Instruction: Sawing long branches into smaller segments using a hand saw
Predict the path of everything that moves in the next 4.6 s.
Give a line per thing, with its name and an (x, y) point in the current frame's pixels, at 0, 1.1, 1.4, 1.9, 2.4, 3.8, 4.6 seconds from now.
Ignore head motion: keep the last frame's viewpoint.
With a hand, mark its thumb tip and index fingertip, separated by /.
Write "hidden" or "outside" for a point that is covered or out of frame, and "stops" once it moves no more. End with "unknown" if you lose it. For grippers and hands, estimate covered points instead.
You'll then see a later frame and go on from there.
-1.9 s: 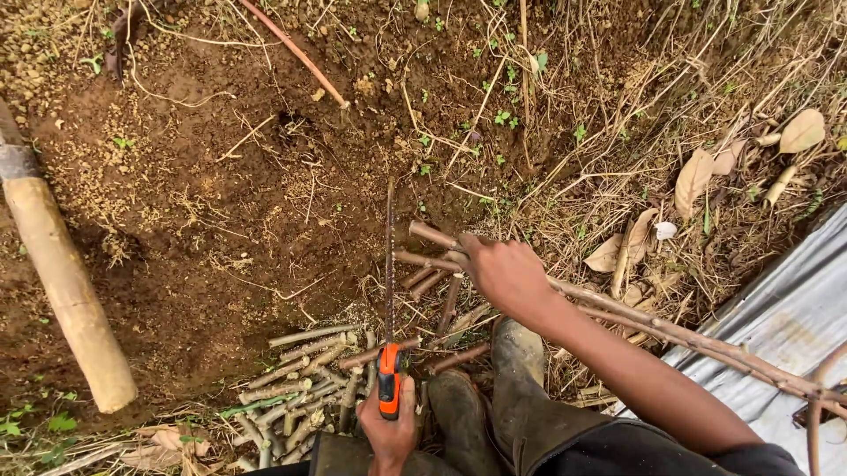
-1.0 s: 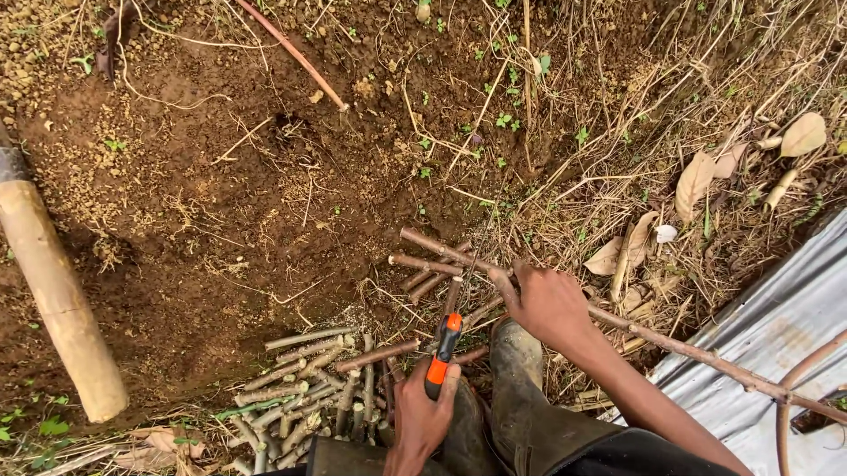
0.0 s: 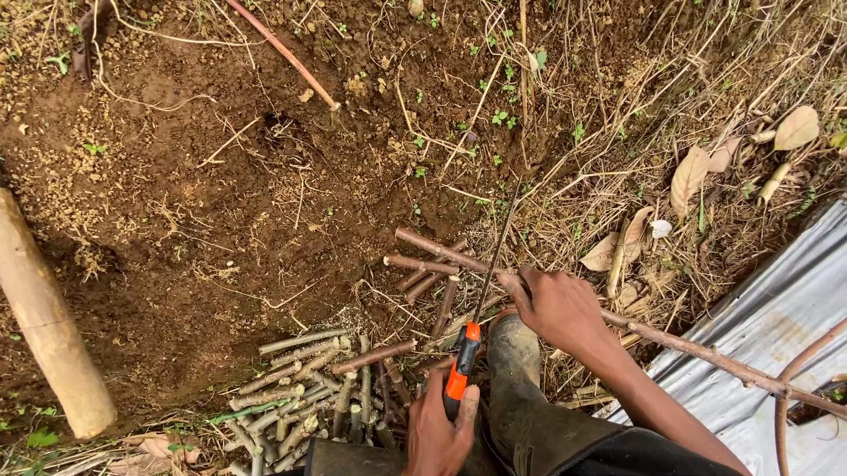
hand saw with orange and black handle: (474, 327) (471, 301) (473, 288) (465, 319) (446, 370) (463, 305) (446, 348)
left hand: (474, 386)/(459, 370) (466, 356)/(463, 363) (462, 346)/(463, 349) (470, 370)/(463, 400) (452, 421)/(445, 433) (469, 363)/(469, 370) (453, 397)/(446, 418)
right hand: (507, 280)/(534, 304) (499, 282)/(523, 298) (511, 281)/(537, 300) (510, 277)/(533, 295) (526, 278)/(527, 277) (502, 279)/(520, 288) (494, 277)/(517, 289)

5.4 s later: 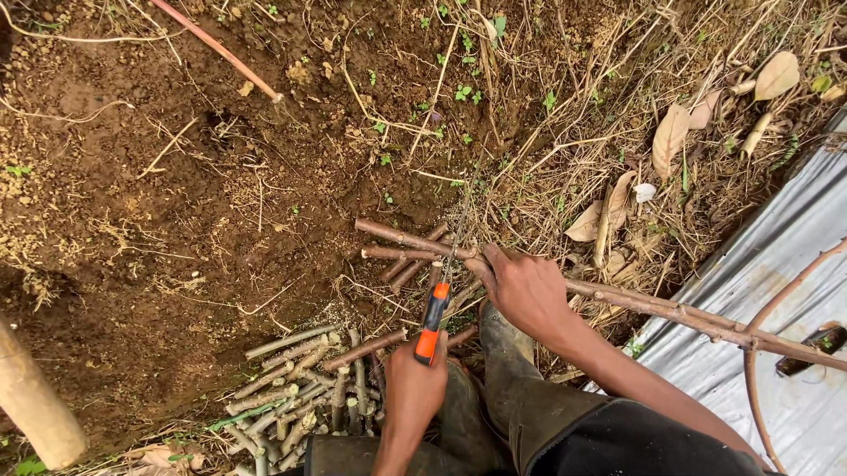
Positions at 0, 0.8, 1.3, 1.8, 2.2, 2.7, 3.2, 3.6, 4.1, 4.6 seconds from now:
hand saw with orange and black handle: (442, 288) (442, 278) (442, 294) (443, 277) (446, 277) (431, 326) (424, 362) (443, 279) (426, 358) (439, 314)
left hand: (446, 340)/(443, 368) (453, 336)/(439, 367) (450, 357)/(440, 374) (451, 331)/(445, 365) (458, 342)/(445, 364) (441, 386)/(435, 374) (434, 418)/(426, 409) (450, 338)/(447, 349) (436, 410)/(432, 428) (447, 368)/(440, 397)

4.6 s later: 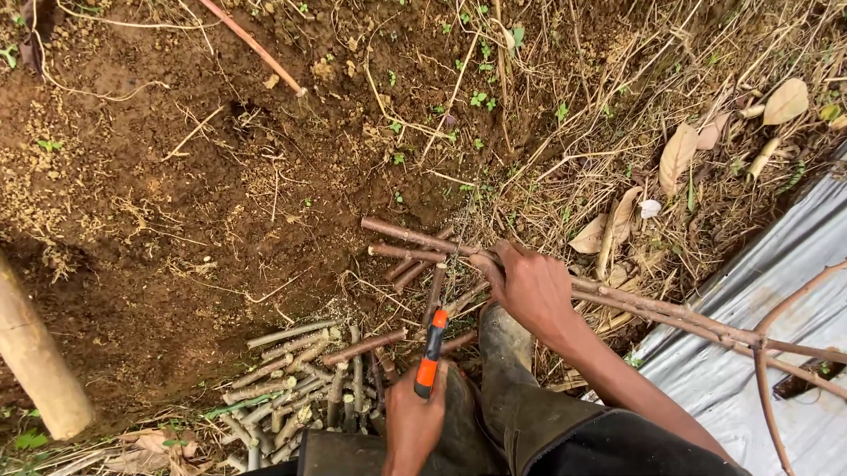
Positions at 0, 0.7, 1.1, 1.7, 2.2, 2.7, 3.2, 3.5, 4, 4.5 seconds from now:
hand saw with orange and black handle: (441, 315) (436, 328) (454, 269) (390, 322) (383, 326) (380, 328) (371, 336) (379, 337) (431, 318) (439, 322)
long forked reddish-brown branch: (606, 294) (601, 293) (605, 302) (634, 306) (610, 311) (621, 311) (606, 306) (615, 315) (599, 290) (594, 287)
left hand: (446, 368)/(437, 396) (441, 373)/(437, 393) (455, 321)/(452, 342) (412, 366)/(410, 388) (408, 369)/(406, 393) (406, 371)/(403, 397) (399, 377)/(403, 387) (404, 379)/(408, 393) (438, 369)/(429, 384) (444, 371)/(437, 391)
right hand: (477, 259)/(501, 269) (473, 262)/(498, 271) (477, 257)/(497, 254) (481, 244)/(486, 228) (416, 241)/(420, 227) (514, 305)/(537, 316) (496, 312)/(506, 327) (465, 262)/(489, 282) (465, 253)/(484, 252) (468, 255)/(490, 258)

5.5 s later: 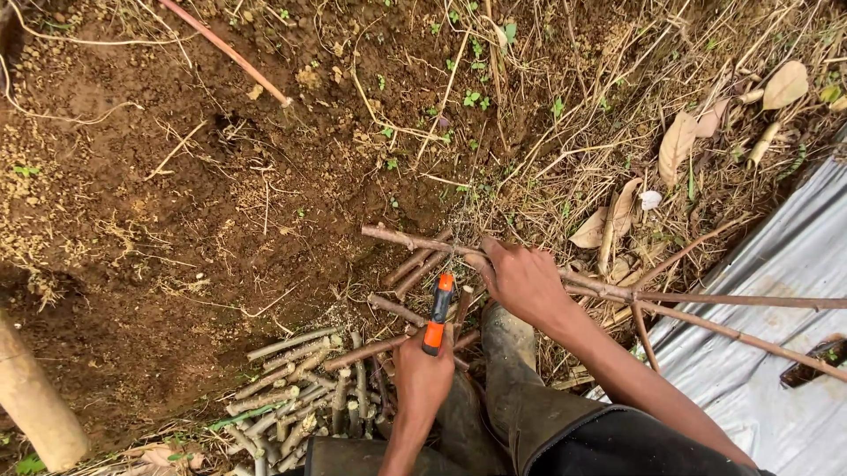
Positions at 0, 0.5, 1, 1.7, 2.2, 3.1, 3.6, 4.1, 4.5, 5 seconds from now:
hand saw with orange and black handle: (446, 280) (447, 266) (434, 300) (441, 279) (426, 346) (423, 353) (438, 283) (429, 322) (432, 321) (437, 290)
long forked reddish-brown branch: (606, 288) (609, 288) (604, 288) (604, 300) (600, 292) (598, 291) (600, 300) (597, 303) (601, 286) (608, 300)
left hand: (448, 337)/(447, 355) (450, 318)/(449, 340) (441, 352)/(430, 378) (447, 323)/(435, 354) (432, 382)/(423, 409) (428, 391)/(419, 421) (444, 328)/(433, 353) (436, 369)/(437, 387) (438, 362)/(431, 390) (445, 340)/(439, 361)
right hand: (475, 256)/(485, 248) (469, 259)/(484, 246) (479, 259)/(488, 263) (466, 264)/(484, 266) (467, 259)/(486, 263) (466, 259)/(481, 250) (465, 266)/(486, 270) (463, 267)/(480, 269) (468, 258)/(490, 261) (468, 262)/(482, 257)

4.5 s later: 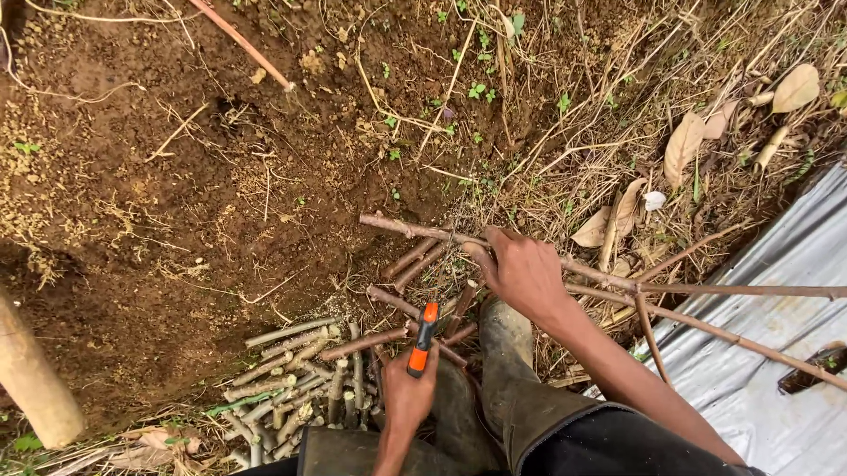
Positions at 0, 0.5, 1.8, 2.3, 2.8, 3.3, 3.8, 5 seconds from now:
hand saw with orange and black handle: (431, 309) (438, 279) (421, 329) (425, 308) (410, 292) (426, 311) (430, 316) (448, 295)
long forked reddish-brown branch: (605, 278) (611, 292) (600, 294) (618, 299) (620, 300) (645, 290) (677, 268) (634, 279)
short knobby brown branch segment: hidden hidden hidden (393, 242) (402, 302) stops
left hand: (436, 350)/(429, 378) (444, 329)/(438, 350) (426, 365)/(415, 389) (430, 349)/(419, 374) (430, 337)/(422, 369) (443, 354)/(431, 386) (446, 359)/(441, 383) (456, 351)/(452, 366)
right hand: (471, 246)/(492, 251) (471, 251)/(485, 246) (465, 256)/(482, 257) (454, 276)/(472, 277) (484, 272)/(480, 261) (535, 278)/(559, 270) (539, 238)/(559, 242) (475, 237)/(492, 237)

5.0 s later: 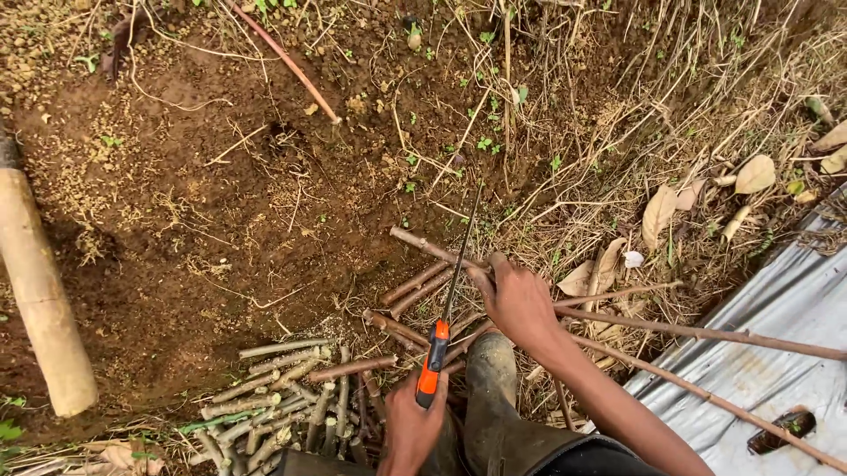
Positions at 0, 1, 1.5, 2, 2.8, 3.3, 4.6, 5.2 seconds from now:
hand saw with orange and black handle: (442, 325) (424, 329) (410, 368) (418, 352) (431, 322) hidden (438, 304) (438, 307)
long forked reddish-brown branch: (611, 319) (591, 329) (586, 331) (589, 328) (593, 336) (594, 331) (605, 338) (595, 333)
left hand: (445, 379)/(439, 395) (417, 388)/(410, 388) (406, 426)/(390, 435) (415, 400)/(407, 416) (422, 371)/(416, 383) unknown
right hand: (473, 270)/(488, 272) (469, 293)/(478, 283) (474, 288)/(482, 304) stops

